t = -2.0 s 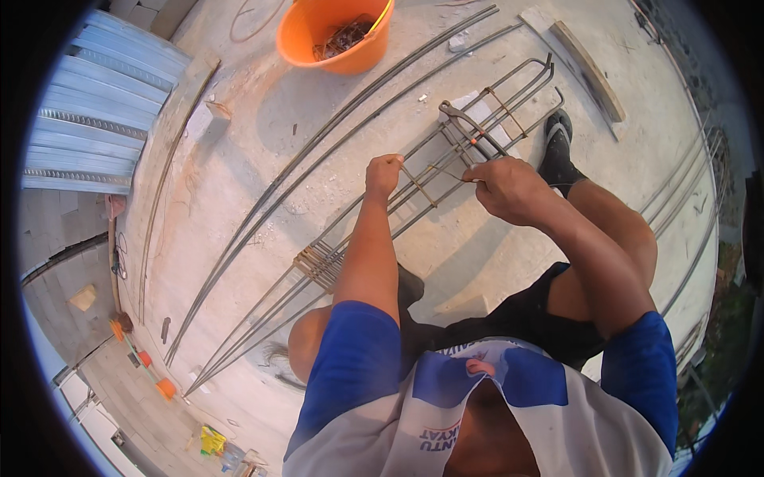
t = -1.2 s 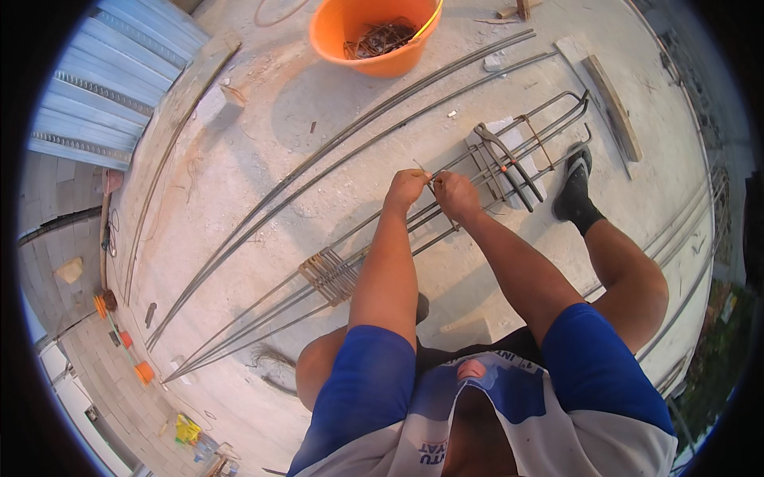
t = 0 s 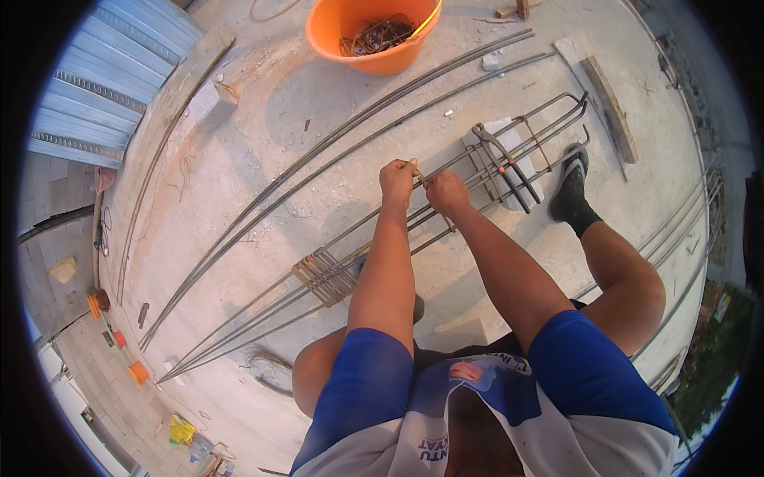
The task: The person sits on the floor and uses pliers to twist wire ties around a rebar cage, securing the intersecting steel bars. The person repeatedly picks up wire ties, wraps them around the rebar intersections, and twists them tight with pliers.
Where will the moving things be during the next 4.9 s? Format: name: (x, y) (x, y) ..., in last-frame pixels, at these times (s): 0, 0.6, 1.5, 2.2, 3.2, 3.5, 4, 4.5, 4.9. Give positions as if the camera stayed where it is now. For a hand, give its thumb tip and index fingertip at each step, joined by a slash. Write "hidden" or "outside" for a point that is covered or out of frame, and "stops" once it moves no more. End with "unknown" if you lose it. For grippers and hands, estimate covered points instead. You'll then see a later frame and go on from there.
left hand: (415, 159)/(417, 169) (417, 188)/(412, 188) (420, 185)/(407, 173) (419, 174)/(417, 169) (423, 189)/(423, 180) (430, 188)/(426, 179) (429, 184)/(423, 178) (431, 186)/(414, 172) (429, 182)/(415, 173)
right hand: (429, 184)/(430, 188) (426, 184)/(430, 188) (429, 184)/(430, 187) (430, 184)/(429, 188) (431, 185)/(438, 183) (435, 180)/(436, 175) (427, 175)/(426, 173) (428, 159)/(429, 157) (427, 181)/(434, 179)

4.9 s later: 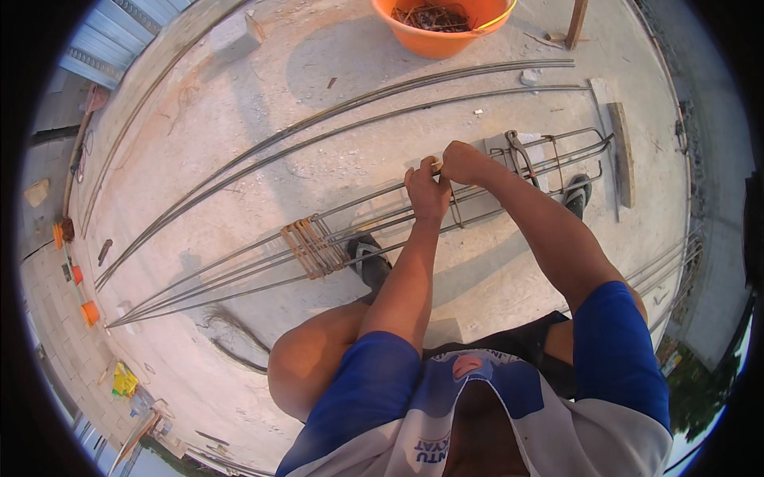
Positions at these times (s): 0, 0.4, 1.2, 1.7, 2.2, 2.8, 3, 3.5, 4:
black and orange pliers: (519, 155) (530, 179) (558, 255) (456, 384) outside (487, 292) (511, 263) (502, 161) (461, 148)
left hand: (447, 172)/(435, 160) (444, 172)/(436, 159) (255, 214)/(245, 194) (307, 242)/(297, 217) (305, 251)/(295, 227) (304, 249)/(295, 223) (312, 225)/(306, 195) (439, 187)/(433, 162) (455, 178)/(448, 168)
right hand: (445, 171)/(452, 171) (516, 154)/(528, 143) (529, 240)/(535, 234) outside outside (518, 278)/(515, 270) (539, 257)/(529, 240) (535, 163)/(515, 141) (505, 145)/(479, 128)

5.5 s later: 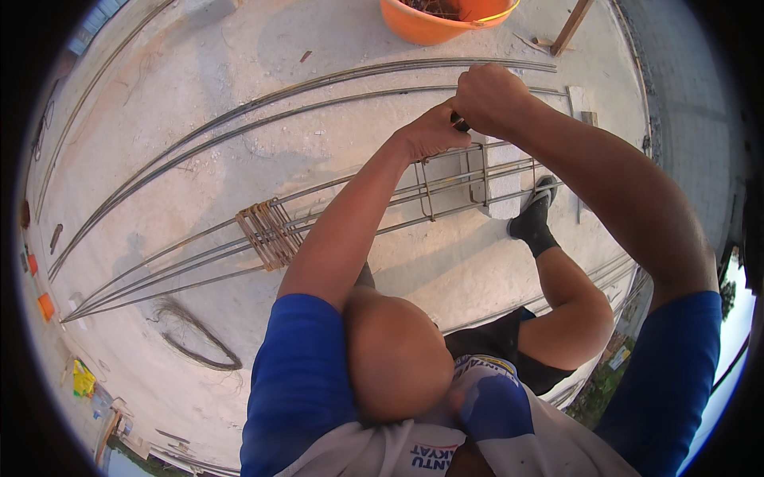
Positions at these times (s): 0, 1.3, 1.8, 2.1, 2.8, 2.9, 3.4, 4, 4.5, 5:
black and orange pliers: (460, 122) hidden (427, 156) (485, 192) (461, 257) (463, 253) (465, 251) (460, 251) (495, 254) (439, 253)
single rectangular steel stirrup: hidden hidden hidden (281, 233) (298, 215) (320, 206) (366, 200) (363, 208) stops
bundle of rusty steel stirrups: (270, 234) (270, 234) (270, 234) (270, 234) (270, 234) (270, 234) (270, 234) (240, 232) (186, 257) (196, 262)
left hand: (470, 142)/(467, 124) (488, 140)/(472, 113) (491, 175)/(487, 141) (327, 185)/(316, 179) (310, 224)/(300, 225) (328, 219)/(317, 220) (373, 211)/(361, 210) (266, 250)/(251, 217) (221, 271)/(203, 241) (352, 327)/(346, 322)
right hand: (476, 113)/(473, 106) (483, 121)/(477, 105) (497, 172)/(497, 155) (508, 225)/(500, 222) (474, 298)/(467, 288) (474, 294)/(468, 286) (474, 290)/(470, 286) (471, 289)/(468, 283) (502, 296)/(497, 289) (462, 307)/(445, 266)

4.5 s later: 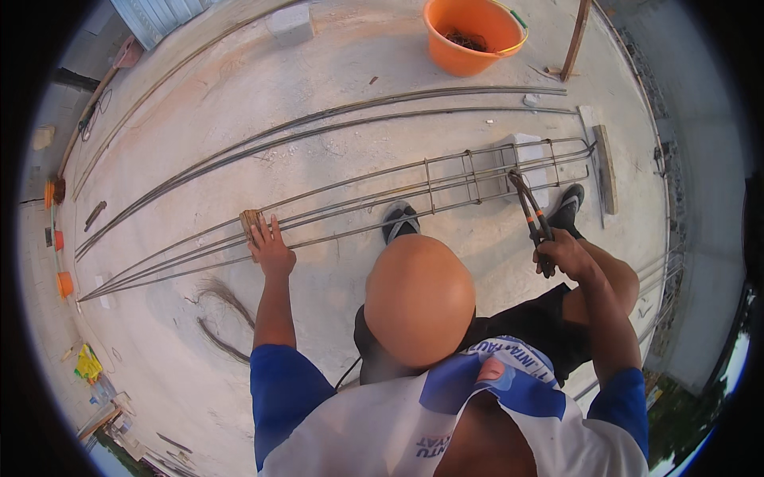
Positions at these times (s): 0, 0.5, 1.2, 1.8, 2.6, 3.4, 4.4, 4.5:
black and orange pliers: (532, 215) (491, 184) (354, 145) (355, 173) (344, 210) stops
thin tie wire: hidden hidden (338, 127) (344, 154) (316, 180) (277, 167) (394, 173) (399, 172)
left hand: (282, 250)/(272, 218) (399, 324)/(392, 322) (511, 368)/(509, 370) (328, 316)/(330, 324) (299, 179)/(300, 174) (261, 155)/(269, 157) (375, 156)/(367, 157) (379, 159)/(371, 159)
right hand: (543, 248)/(538, 248) (514, 226)/(497, 205) (397, 163)/(401, 163) (394, 204)/(391, 193) (391, 234)/(381, 204) (347, 178)/(360, 153) (419, 182)/(412, 179) (421, 185)/(415, 181)

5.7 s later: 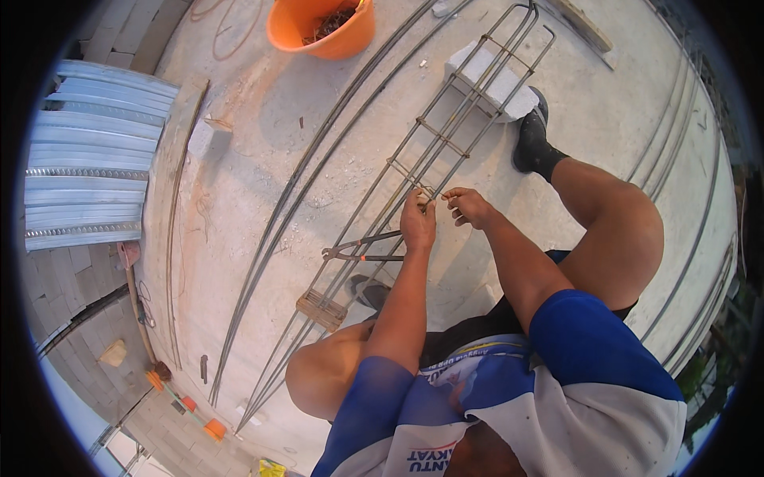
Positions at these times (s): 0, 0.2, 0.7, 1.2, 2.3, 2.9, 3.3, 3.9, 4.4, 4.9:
single rectangular steel stirrup: (408, 175) (408, 175) (400, 182) (396, 187) (398, 186) (397, 188) (404, 184) stops
left hand: (433, 204)/(420, 191) (431, 203)/(421, 189) (430, 202)/(423, 190) (430, 200)/(427, 196) (429, 200)/(429, 195) (434, 207)/(425, 201) (433, 205)/(424, 204) (425, 203)/(411, 197) (418, 199)/(416, 200) (423, 202)/(423, 198)
right hand: (450, 204)/(444, 201) (436, 202)/(434, 203) stops

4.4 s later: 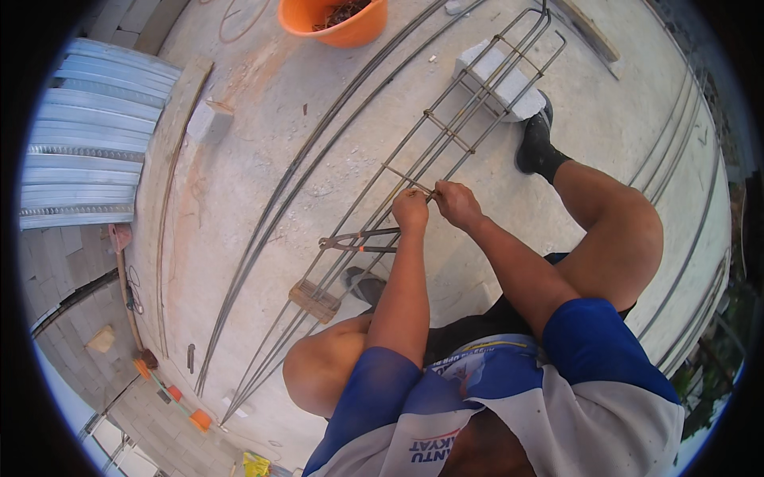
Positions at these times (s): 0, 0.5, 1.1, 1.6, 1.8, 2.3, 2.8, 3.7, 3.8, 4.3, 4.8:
black and orange pliers: (357, 241) (357, 241) (357, 241) (357, 241) (357, 241) (357, 241) (357, 241) (366, 240) (360, 235) (380, 250) (471, 217)
left hand: (420, 192)/(418, 194) (425, 196)/(426, 192) (431, 185)/(432, 194) (433, 187)/(434, 193) (433, 187)/(433, 194) (434, 186)/(435, 195) (434, 186)/(434, 192) (346, 174)/(350, 174) (306, 182)/(312, 177) (296, 191)/(305, 187) (427, 182)/(425, 188)
right hand: (438, 194)/(439, 194) (437, 194)/(441, 194) (436, 200)/(440, 200) (442, 192)/(441, 202) (447, 194)/(449, 191) (446, 196)/(438, 195) (449, 197)/(441, 195) (379, 256)/(378, 235) (375, 247)/(371, 230) (395, 282)/(409, 274) (478, 243)/(481, 247)

